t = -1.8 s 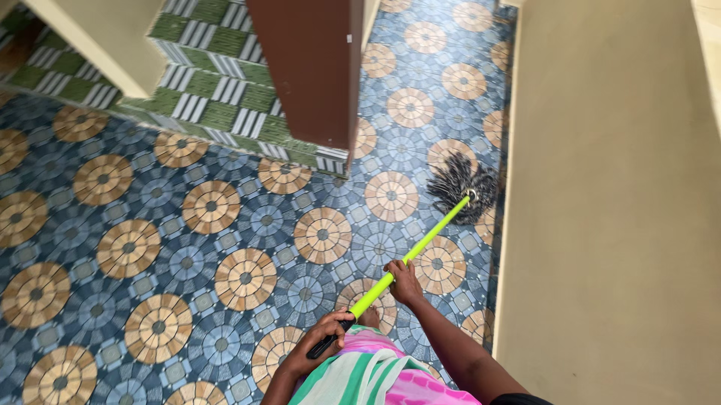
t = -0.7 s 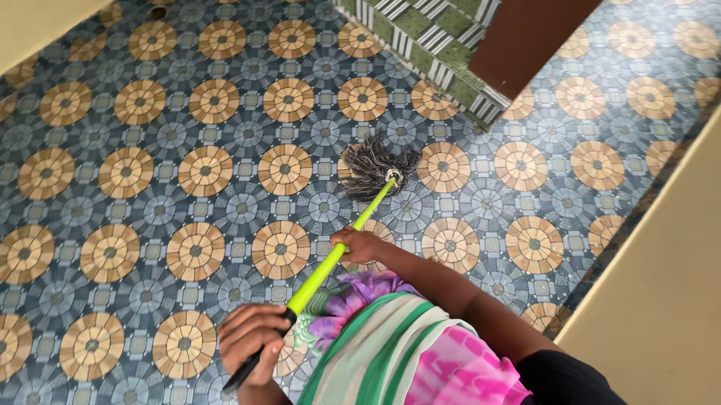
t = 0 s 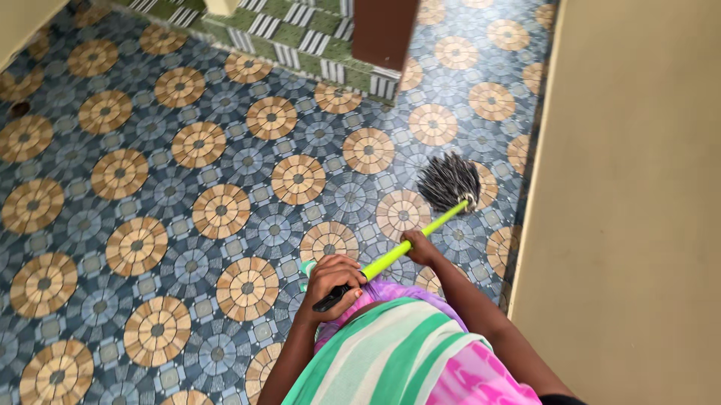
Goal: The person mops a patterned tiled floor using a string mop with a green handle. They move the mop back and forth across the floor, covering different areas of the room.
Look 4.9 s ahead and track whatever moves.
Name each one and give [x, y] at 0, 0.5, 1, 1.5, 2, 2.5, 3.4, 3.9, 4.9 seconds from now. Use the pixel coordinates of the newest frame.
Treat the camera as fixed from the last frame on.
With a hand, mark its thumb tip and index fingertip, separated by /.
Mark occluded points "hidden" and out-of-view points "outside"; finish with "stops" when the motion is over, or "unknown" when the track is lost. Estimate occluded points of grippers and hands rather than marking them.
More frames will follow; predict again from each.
string mop with green handle: [430, 228] [450, 256] [343, 262] [176, 279] [261, 259] [364, 306] [143, 264] [223, 201] [226, 146]
left hand: [361, 293]/[354, 290] [375, 336]/[368, 325] [220, 373]/[219, 367] outside [83, 349]/[87, 342] [228, 325]/[230, 317] outside/[90, 403] [127, 311]/[120, 310] [116, 214]/[111, 229]
right hand: [399, 251]/[399, 241] [417, 276]/[421, 259] [324, 273]/[329, 256] [200, 315]/[193, 297] [262, 285]/[265, 275] [346, 314]/[354, 299] [166, 305]/[164, 295] [241, 229]/[242, 223] [245, 199]/[240, 186]

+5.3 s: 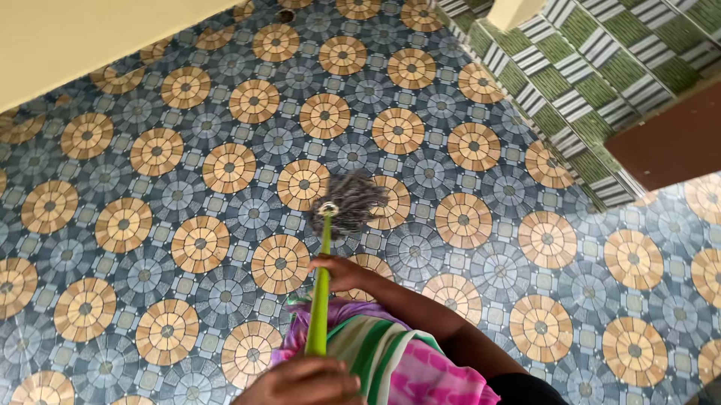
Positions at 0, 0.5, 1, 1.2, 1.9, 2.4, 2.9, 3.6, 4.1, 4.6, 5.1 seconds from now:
string mop with green handle: [326, 249] [318, 187] [382, 126] [425, 128] [518, 179] [489, 122] [390, 59] [322, 100] [384, 144] [280, 131] [175, 231]
left hand: [345, 403]/[345, 391] [348, 302]/[336, 293] [373, 203]/[358, 195] [378, 185]/[369, 176] [441, 156]/[435, 154] [408, 93]/[400, 108] [372, 108]/[368, 113] [141, 70]/[161, 83] [258, 116]/[273, 136] [226, 180]/[231, 197] [135, 319]/[150, 322]
right hand: [316, 294]/[313, 273] [311, 225]/[316, 218] [362, 162]/[365, 154] [406, 164]/[410, 155] [480, 201]/[491, 195] [446, 154]/[451, 144] [373, 105]/[372, 91] [293, 156]/[295, 148] [362, 176]/[361, 172] [288, 173]/[289, 168] [214, 265]/[204, 258]

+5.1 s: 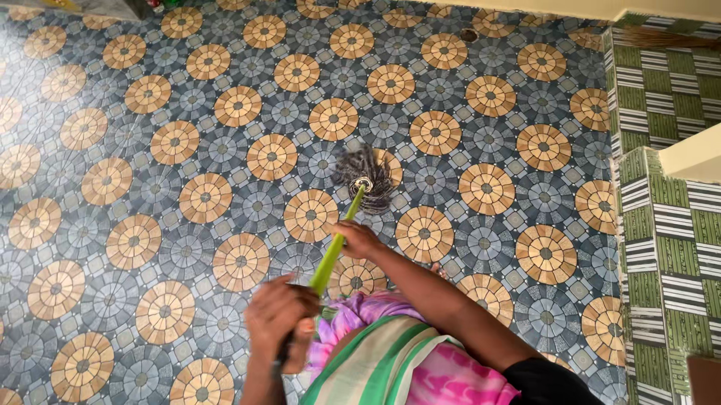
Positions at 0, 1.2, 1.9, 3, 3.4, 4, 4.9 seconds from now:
string mop with green handle: [350, 215] [485, 329] [419, 338] [257, 237] [318, 227] [324, 226] [255, 128]
left hand: [313, 317]/[310, 317] [387, 382]/[392, 357] outside [188, 371]/[178, 361] [194, 292]/[205, 281] [171, 222]/[184, 220] [271, 176]/[258, 181]
right hand: [337, 247]/[335, 236] [448, 333]/[453, 317] [384, 337]/[385, 328] [266, 254]/[262, 253] [319, 246]/[319, 236] [310, 251]/[312, 237] [262, 176]/[259, 168]

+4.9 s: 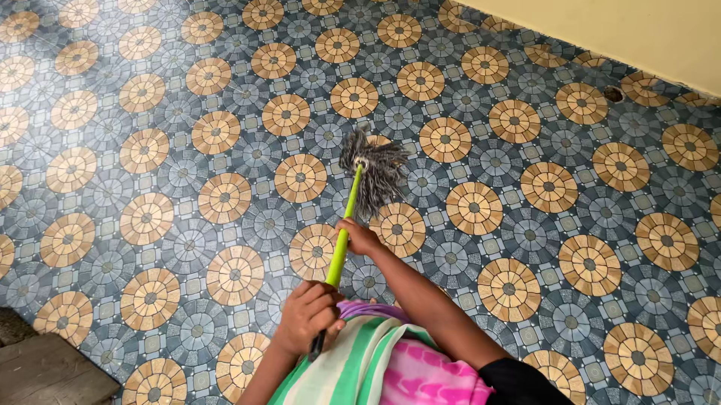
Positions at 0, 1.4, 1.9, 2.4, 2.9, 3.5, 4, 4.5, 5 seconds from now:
string mop with green handle: [349, 211] [424, 255] [378, 178] [370, 157] [422, 121] [514, 143] [470, 160] [390, 139] [385, 144]
left hand: [347, 316]/[331, 313] [306, 257]/[317, 250] [327, 280]/[334, 251] [383, 238]/[362, 231] [429, 189]/[416, 178] [435, 138]/[432, 142] [369, 89]/[365, 110] [302, 150]/[302, 144] [346, 231]/[353, 226]
right hand: [338, 242]/[338, 233] [397, 253]/[408, 256] [357, 217]/[367, 205] [354, 200]/[354, 195] [396, 158]/[403, 158] [475, 171]/[482, 166] [432, 195]/[446, 180] [365, 183]/[363, 188] [367, 184]/[371, 180]

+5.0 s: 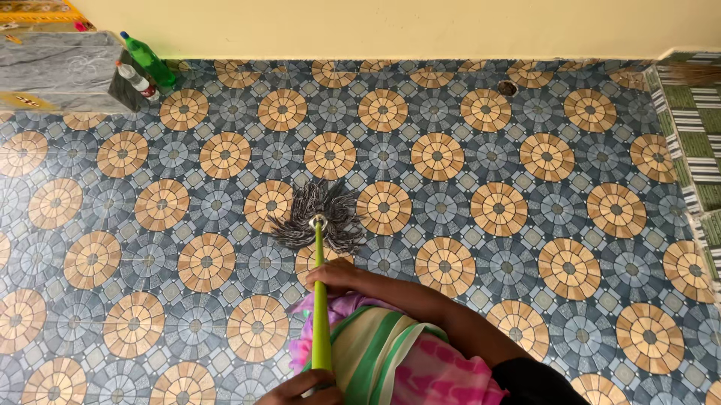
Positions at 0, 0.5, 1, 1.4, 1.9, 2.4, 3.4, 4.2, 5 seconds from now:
string mop with green handle: [319, 260] [431, 191] [496, 202] [497, 241] [476, 160] [389, 104] [317, 102] [408, 80] [347, 96]
left hand: outside/[329, 400] [403, 309]/[382, 296] [401, 219]/[390, 211] [411, 201]/[408, 197] [400, 159]/[395, 155] [367, 158]/[342, 146] [371, 151]/[360, 152] [341, 105]/[337, 107] [239, 119]/[233, 120]
right hand: [318, 293]/[319, 287] [404, 223]/[406, 215] [459, 221]/[466, 212] [455, 249]/[473, 240] [447, 181]/[453, 176] [371, 159]/[374, 152] [317, 144]/[314, 142] [390, 120]/[391, 107] [343, 150]/[342, 143]

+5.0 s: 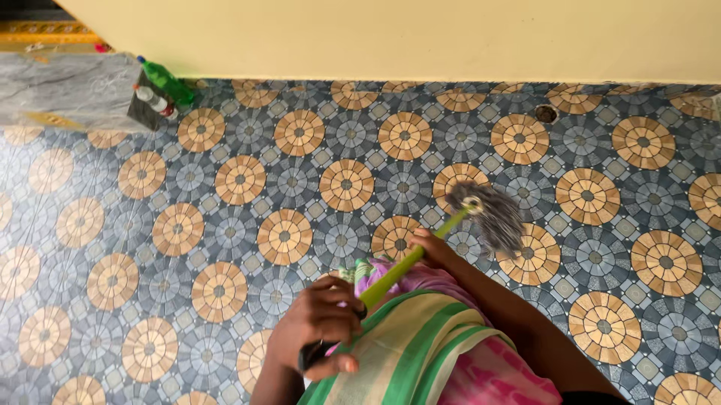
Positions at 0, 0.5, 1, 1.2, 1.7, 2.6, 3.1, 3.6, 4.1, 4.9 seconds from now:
string mop with green handle: [440, 232] [365, 266] [457, 272] [502, 285] [521, 352] outside [421, 341] [549, 259] [621, 294] [683, 227]
left hand: [359, 367]/[341, 345] outside outside outside outside outside outside [500, 339]/[476, 338] [535, 266]/[521, 268] [652, 175]/[631, 181]
right hand: [411, 255]/[410, 246] [365, 294]/[360, 286] [416, 291]/[427, 285] [451, 296]/[464, 293] [464, 350]/[467, 334] outside [387, 360]/[394, 355] [487, 275]/[491, 270] [550, 293]/[554, 287] [588, 236]/[602, 230]

